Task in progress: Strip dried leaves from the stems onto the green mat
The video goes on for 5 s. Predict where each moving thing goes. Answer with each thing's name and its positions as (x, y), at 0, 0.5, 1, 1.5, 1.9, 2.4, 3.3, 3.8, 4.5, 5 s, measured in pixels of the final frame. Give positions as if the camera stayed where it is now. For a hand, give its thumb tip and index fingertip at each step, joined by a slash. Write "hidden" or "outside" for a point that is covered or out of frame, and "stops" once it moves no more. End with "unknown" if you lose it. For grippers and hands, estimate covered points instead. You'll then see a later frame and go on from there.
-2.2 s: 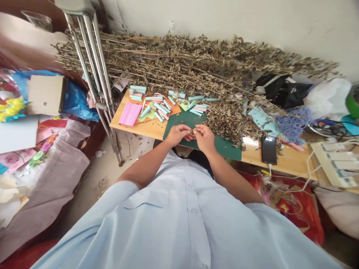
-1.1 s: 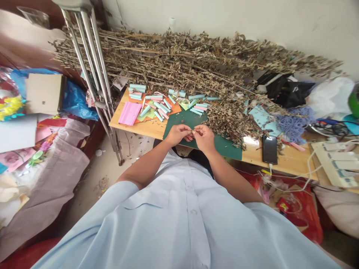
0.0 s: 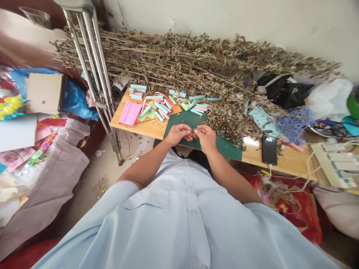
small dried leafy sprig: (194, 131) (192, 131) (194, 131) (194, 131) (196, 135) (195, 139) (194, 133) stops
left hand: (193, 132)/(191, 131) (193, 131)/(191, 131) (193, 132)/(192, 131) (192, 132)/(192, 131) (192, 140)/(195, 136) (194, 145)/(195, 142) (194, 136)/(192, 135) stops
right hand: (195, 130)/(197, 128) (193, 133)/(194, 128) (194, 131)/(196, 129) (195, 131)/(197, 128) (196, 136)/(198, 132) (196, 141)/(198, 137) (194, 137)/(196, 132) (193, 135)/(195, 131) stops

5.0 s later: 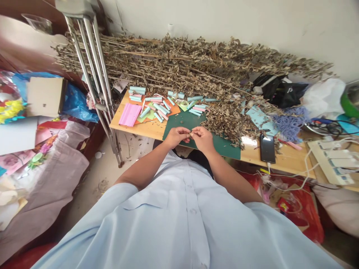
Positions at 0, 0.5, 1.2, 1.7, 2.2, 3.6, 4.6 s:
right hand: (191, 133)/(193, 131) (192, 133)/(193, 131) (191, 135)/(192, 132) (191, 134)/(192, 131) (192, 134)/(192, 131) (191, 134)/(193, 132) (196, 128)/(195, 127)

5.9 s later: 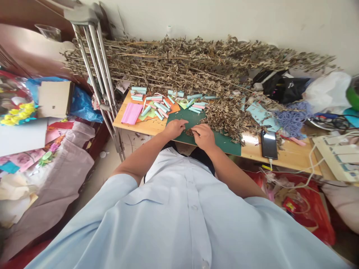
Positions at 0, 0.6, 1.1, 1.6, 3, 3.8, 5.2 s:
right hand: (195, 131)/(190, 130) (191, 137)/(186, 136) (189, 138)/(184, 138) (191, 136)/(186, 135) (189, 132)/(185, 127) (186, 130)/(182, 126) (193, 149)/(187, 148)

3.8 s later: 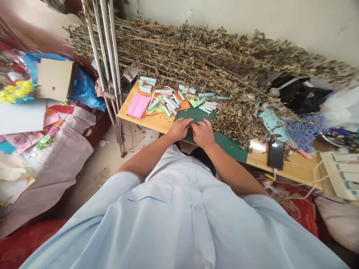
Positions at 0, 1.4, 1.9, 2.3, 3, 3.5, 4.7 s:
small heap of crumbled leaves: (191, 126) (202, 131) stops
left hand: (188, 126)/(193, 120) (188, 128)/(191, 122) (192, 136)/(198, 128) (196, 134)/(203, 127) (196, 133)/(200, 130) (197, 130)/(200, 125) (198, 132)/(200, 129)
right hand: (194, 130)/(189, 124) (198, 150)/(192, 148) (209, 144)/(205, 141) (208, 139)/(204, 134) (220, 130)/(216, 127) (223, 124)/(220, 119) (222, 127)/(221, 125)

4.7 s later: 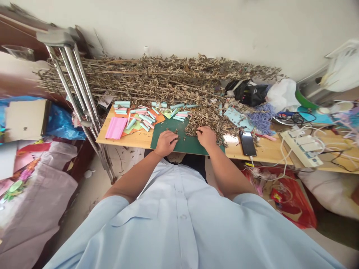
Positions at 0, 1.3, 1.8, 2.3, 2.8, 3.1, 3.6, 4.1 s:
small dried leafy sprig: (197, 130) (188, 133) (185, 134) (185, 138) (197, 136) (190, 149) hidden hidden
left hand: (177, 140)/(179, 137) (190, 137)/(189, 127) (184, 137)/(184, 138) (183, 138)/(184, 141) (180, 136)/(180, 140) (175, 132)/(176, 134) (181, 137)/(181, 140) (184, 141)/(182, 144)
right hand: (198, 132)/(197, 130) (194, 134)/(190, 132) (188, 136)/(187, 133) (187, 135)/(187, 137) (198, 128)/(198, 132) (189, 149)/(187, 150) (189, 147)/(188, 147) (190, 136)/(189, 136)

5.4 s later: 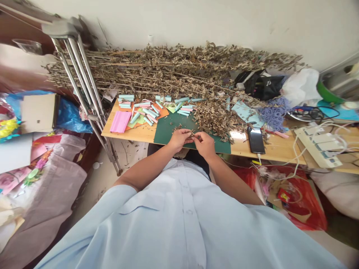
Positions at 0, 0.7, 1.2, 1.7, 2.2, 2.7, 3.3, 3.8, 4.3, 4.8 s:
small dried leafy sprig: (192, 134) (192, 135) (188, 136) (185, 138) (187, 136) (187, 135) (185, 132) (183, 131) (181, 130) (178, 129)
left hand: (194, 133)/(192, 133) (192, 135)/(193, 133) (188, 135)/(188, 133) (187, 136)/(187, 135) (187, 134)/(188, 133) (188, 135)/(190, 134) (185, 130)/(185, 129) (183, 127)/(183, 127) (184, 129)/(184, 129) (177, 128)/(178, 127)
right hand: (194, 138)/(193, 137) (194, 138)/(190, 137) (195, 134)/(194, 127) (194, 133)/(192, 133) (190, 136)/(189, 136) (190, 137)/(188, 130) (186, 132)/(185, 133) (184, 132)/(181, 131) (183, 131)/(179, 131) (181, 133)/(180, 128)

